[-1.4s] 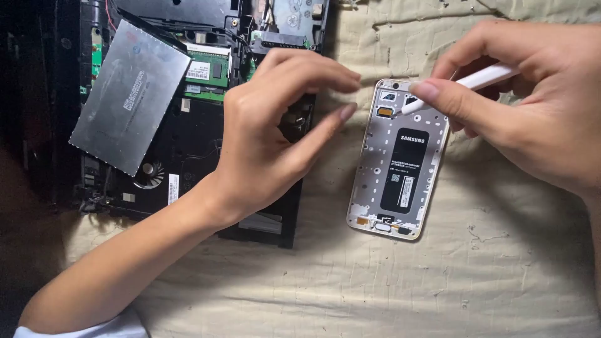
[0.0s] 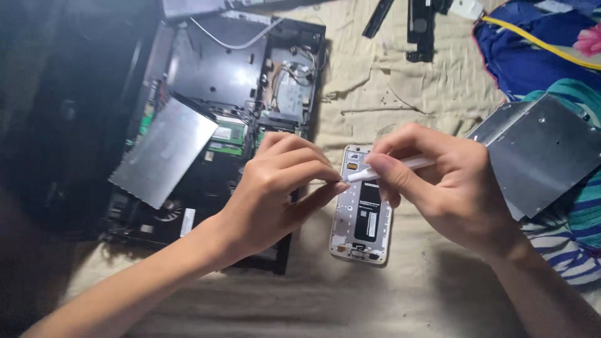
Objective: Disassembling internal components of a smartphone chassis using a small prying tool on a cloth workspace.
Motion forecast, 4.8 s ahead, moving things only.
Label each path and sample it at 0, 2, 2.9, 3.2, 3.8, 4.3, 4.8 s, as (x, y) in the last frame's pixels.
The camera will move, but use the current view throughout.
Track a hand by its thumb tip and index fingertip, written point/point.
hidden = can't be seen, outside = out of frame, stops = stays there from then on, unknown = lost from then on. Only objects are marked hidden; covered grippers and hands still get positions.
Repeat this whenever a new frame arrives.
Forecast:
white pen-shaped precision screwdriver: (393, 169) hidden (407, 180) (410, 192) (380, 208) (402, 211) (404, 211)
left hand: (340, 193)/(338, 187) (347, 182)/(346, 176) (360, 220)/(356, 156) (351, 237)/(355, 179) (343, 228)/(353, 167) (346, 234)/(355, 177) (346, 232)/(350, 180)

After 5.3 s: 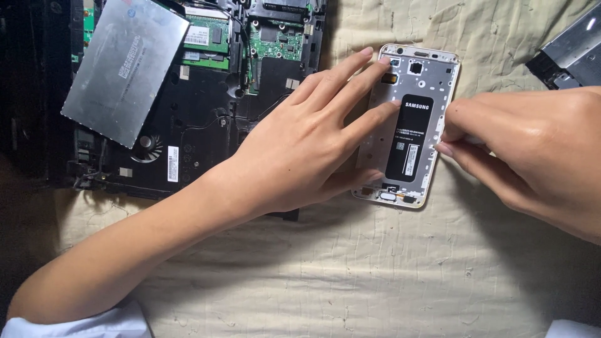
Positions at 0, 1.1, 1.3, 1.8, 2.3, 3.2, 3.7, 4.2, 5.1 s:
white pen-shaped precision screwdriver: (471, 141) (468, 136) (481, 135) (481, 153) (478, 150) (470, 150) (469, 148) (476, 148) (475, 143)
left hand: (379, 171)/(392, 98) (379, 164)/(401, 90) (377, 164)/(400, 97) (372, 166)/(387, 39) (371, 171)/(392, 38) (376, 168)/(399, 33) (376, 167)/(400, 36) (383, 166)/(399, 27) (382, 161)/(403, 26)
right hand: (460, 142)/(460, 149) (453, 138)/(462, 140) (452, 137)/(461, 132) (472, 159)/(467, 126) (480, 149)/(470, 128) (473, 164)/(463, 130) (481, 166)/(472, 140) (487, 167)/(475, 125) (479, 151)/(470, 134)

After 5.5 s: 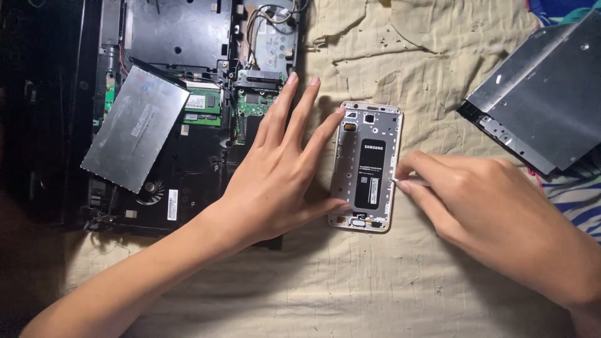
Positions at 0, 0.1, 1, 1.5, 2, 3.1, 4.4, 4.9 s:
white pen-shaped precision screwdriver: (413, 181) (408, 184) (446, 137) (440, 107) (437, 99) (421, 96) (427, 87) (360, 169)
left hand: (347, 203)/(341, 107) (348, 205)/(341, 106) (352, 201)/(342, 106) (352, 193)/(339, 105) (352, 183)/(339, 104) (350, 188)/(339, 110) (284, 138)/(291, 108) (281, 140)/(292, 107)
right hand: (414, 189)/(411, 179) (411, 192)/(409, 183) (428, 153)/(422, 143) (426, 109)/(421, 107) (421, 108)/(420, 92) (410, 114)/(406, 84) (419, 91)/(428, 80) (348, 174)/(352, 167)

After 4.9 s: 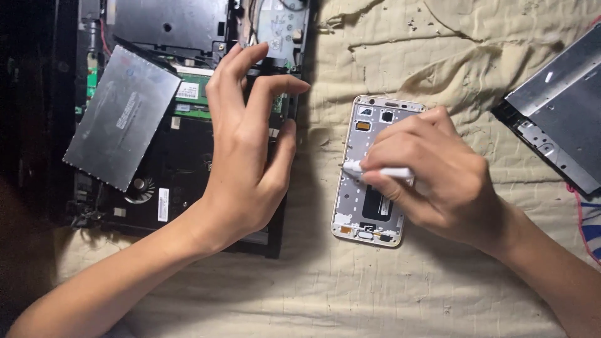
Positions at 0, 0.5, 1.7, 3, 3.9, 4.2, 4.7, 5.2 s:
white pen-shaped precision screwdriver: (378, 171) (375, 167) (444, 113) (423, 137) (412, 155) (411, 155) (407, 153) (404, 157)
left hand: (288, 132)/(302, 92) (307, 139)/(303, 94) (351, 133)/(351, 138) (339, 133)/(343, 127) (337, 143)/(342, 142) (341, 151)/(346, 146) (337, 146)/(340, 139) (331, 149)/(336, 147)
right hand: (364, 175)/(369, 168) (362, 172)/(366, 166) (438, 113)/(441, 102) (413, 157)/(432, 136) (399, 178)/(378, 153) (401, 177)/(380, 153) (396, 174)/(380, 147) (393, 174)/(378, 153)

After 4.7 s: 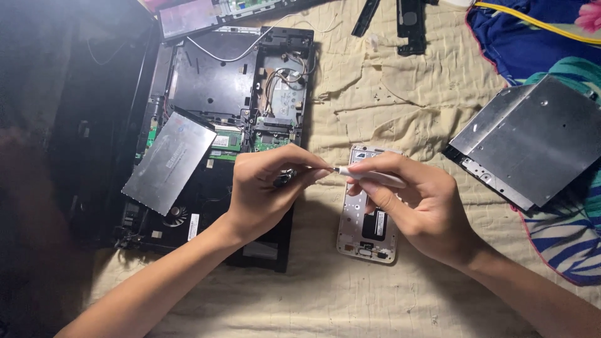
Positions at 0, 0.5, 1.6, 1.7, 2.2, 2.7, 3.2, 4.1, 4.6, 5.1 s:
white pen-shaped precision screwdriver: (371, 176) (369, 179) (371, 177) (371, 176) (371, 176) (370, 178) (373, 185) (385, 198) (413, 197) (401, 209)
left hand: (324, 174)/(325, 166) (320, 178)/(323, 172) (324, 180)/(328, 171) (325, 180)/(328, 171) (323, 182)/(325, 173) (320, 180)/(324, 172) (324, 184)/(328, 176) (354, 235)/(342, 143) (342, 256)/(359, 165) (343, 266)/(364, 171)
right hand: (366, 192)/(352, 172) (364, 192)/(352, 177) (370, 192)/(355, 178) (371, 192)/(355, 179) (370, 193)/(356, 180) (367, 192)/(352, 178) (366, 187)/(351, 185) (386, 207)/(377, 187) (420, 206)/(412, 193) (405, 212)/(406, 203)

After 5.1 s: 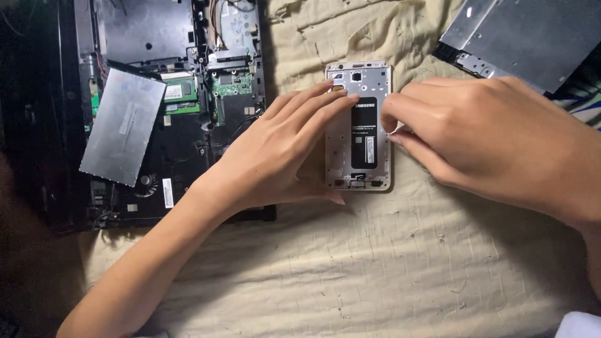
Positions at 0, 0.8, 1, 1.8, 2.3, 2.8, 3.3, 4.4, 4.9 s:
white pen-shaped precision screwdriver: (402, 131) (399, 153) (398, 153) (360, 166) (357, 162) (358, 148) (372, 142) (446, 95) (363, 156)
left hand: (346, 205)/(353, 93) (342, 202)/(353, 93) (344, 202)/(353, 94) (341, 173)/(337, 163) (335, 165)/(326, 159) (332, 152)/(322, 146) (333, 154)/(317, 150) (322, 141)/(311, 135) (314, 138)/(308, 134)
right hand: (408, 134)/(408, 123) (406, 156)/(406, 150) (405, 156)/(408, 151) (364, 176)/(361, 169) (364, 171)/(364, 169) (357, 159)/(354, 153) (377, 154)/(373, 145) (434, 107)/(432, 96) (364, 167)/(353, 147)

